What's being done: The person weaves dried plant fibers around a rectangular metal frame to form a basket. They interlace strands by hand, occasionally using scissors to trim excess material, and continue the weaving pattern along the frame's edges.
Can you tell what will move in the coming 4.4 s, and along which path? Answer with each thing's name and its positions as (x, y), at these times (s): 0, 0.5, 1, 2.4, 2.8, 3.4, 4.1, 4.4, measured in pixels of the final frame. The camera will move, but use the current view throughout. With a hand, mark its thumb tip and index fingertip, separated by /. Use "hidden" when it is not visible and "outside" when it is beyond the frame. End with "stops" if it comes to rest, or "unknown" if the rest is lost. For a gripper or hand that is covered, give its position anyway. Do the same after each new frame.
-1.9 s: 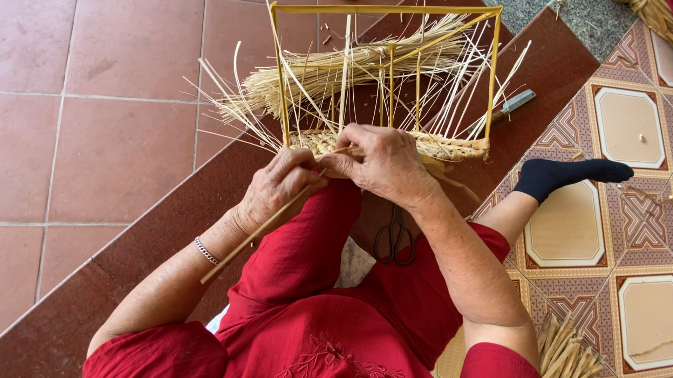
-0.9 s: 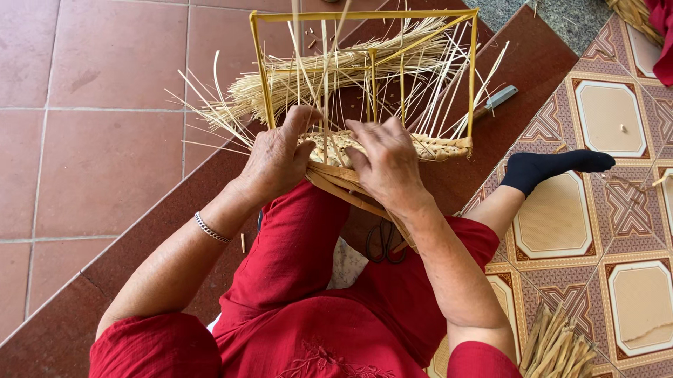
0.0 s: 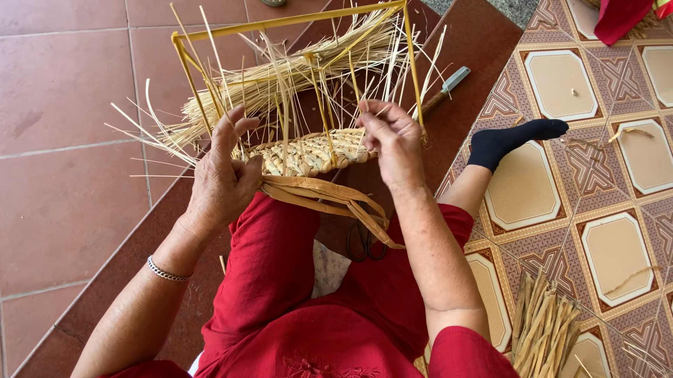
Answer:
yellow metal basket frame with partial weaving: (310, 110) (299, 112) (289, 117) (310, 114) stops
left hand: (252, 164)/(233, 107) (252, 160)/(240, 118) (232, 158)/(229, 127) (262, 155)/(266, 160) (258, 146)/(262, 154) (253, 178)/(258, 165) (275, 181)/(267, 168) (271, 185)/(258, 179)
right hand: (366, 117)/(362, 112) (375, 122)/(363, 113) (331, 172)/(327, 147) (372, 122)/(382, 124) (292, 194)/(294, 188) (316, 183)/(308, 160) (323, 168)/(328, 168) (285, 175)/(307, 170)

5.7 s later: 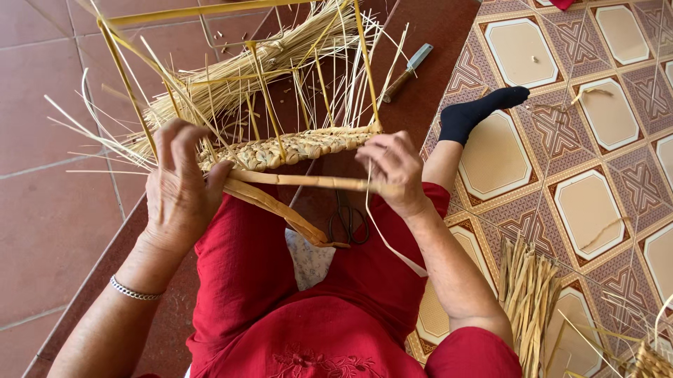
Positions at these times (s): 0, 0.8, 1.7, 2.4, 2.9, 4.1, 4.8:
left hand: (228, 167)/(202, 132) (230, 177)/(231, 154) (245, 171)/(240, 167) (246, 182)/(236, 170) (245, 175)/(251, 160) (254, 199)/(255, 153) (252, 190)/(247, 183)
right hand: (355, 157)/(362, 154) (350, 116)/(357, 114) (266, 181)/(266, 166) (288, 142)/(289, 136) (275, 209)/(281, 197) (288, 162)/(290, 170) (258, 169)/(272, 160)

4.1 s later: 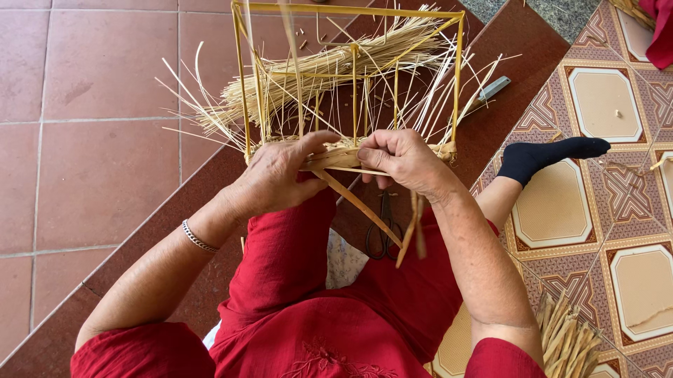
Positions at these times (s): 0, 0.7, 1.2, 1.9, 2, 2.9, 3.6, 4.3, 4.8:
left hand: (322, 180)/(335, 137) (323, 170)/(320, 163) (327, 139)/(310, 132) (329, 154)/(315, 150) (328, 159)/(319, 152) (334, 155)/(326, 156) (355, 161)/(347, 145) (352, 143)/(349, 138) (321, 183)/(323, 156)
right hand: (360, 154)/(358, 161) (329, 153)/(345, 148) (341, 165)/(351, 166) (345, 157)/(339, 149) (362, 135)/(357, 131) (338, 190)/(349, 184) (363, 149)/(377, 148) (359, 128)/(351, 105) (372, 140)/(381, 139)

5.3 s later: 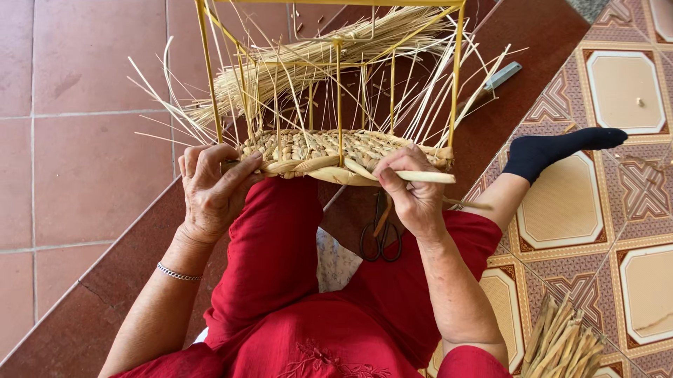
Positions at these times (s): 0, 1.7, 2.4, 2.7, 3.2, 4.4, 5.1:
yellow metal basket frame with partial weaving: (334, 103) (363, 105) (365, 111) (365, 113) (324, 96) (308, 82) (319, 88)
long flat dried fiber strand: hidden hidden outside outside (466, 229) (448, 241) (427, 193)
left hand: (265, 176)/(260, 156) (307, 171)/(326, 162) unknown
right hand: (379, 171)/(378, 184) (416, 181)/(403, 200) (534, 299)/(540, 303) (545, 297)/(553, 299) (434, 215)/(443, 210) (512, 239)/(507, 233) (326, 153)/(333, 147)

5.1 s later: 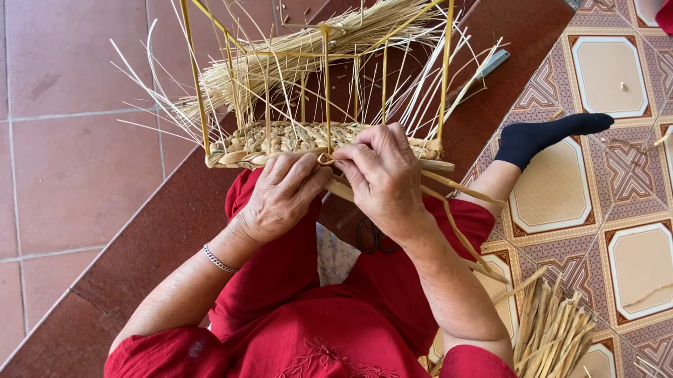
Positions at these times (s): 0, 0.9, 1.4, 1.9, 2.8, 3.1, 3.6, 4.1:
yellow metal basket frame with partial weaving: (324, 92) (317, 95) (318, 94) (315, 94) (315, 97) (313, 95) (310, 91) (311, 90)
long flat dried fiber strand: (442, 200) (411, 183) (387, 180) (382, 215) (462, 251) (475, 225) (477, 224) (471, 226)
left hand: (316, 188)/(327, 168) (330, 180)/(332, 160) (334, 167)/(325, 157) (339, 167)/(350, 150) (345, 172)/(346, 155) (359, 172)/(346, 161) (355, 170)/(343, 156) (341, 159)/(348, 139)
right hand: (333, 160)/(341, 155) (330, 147)/(325, 124) (359, 145)/(358, 138) (349, 177)/(362, 135) (358, 144)/(362, 145) (379, 152)/(389, 151) (379, 161)/(385, 157) (378, 156)/(384, 150)

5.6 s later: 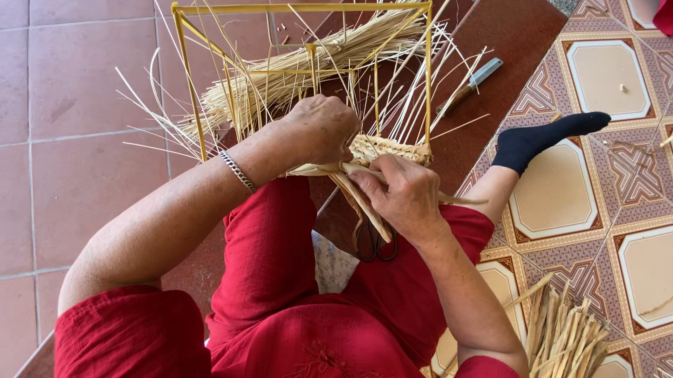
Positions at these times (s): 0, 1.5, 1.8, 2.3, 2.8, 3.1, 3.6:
long flat dried fiber strand: (363, 194) (375, 161) (370, 163) (380, 159) (394, 193) (385, 193) (397, 197)
left hand: (347, 164)/(335, 144) (343, 147)/(334, 137) (347, 164)/(328, 134) (354, 175)/(356, 151) (352, 159)/(348, 145) (351, 154)/(343, 139) (347, 152)/(338, 140)
right hand: (353, 172)/(376, 175) (366, 168)/(372, 155) (364, 166)/(370, 156) (371, 163)/(373, 154) (396, 163)/(403, 145) (363, 188)/(369, 185) (371, 159)/(386, 151)

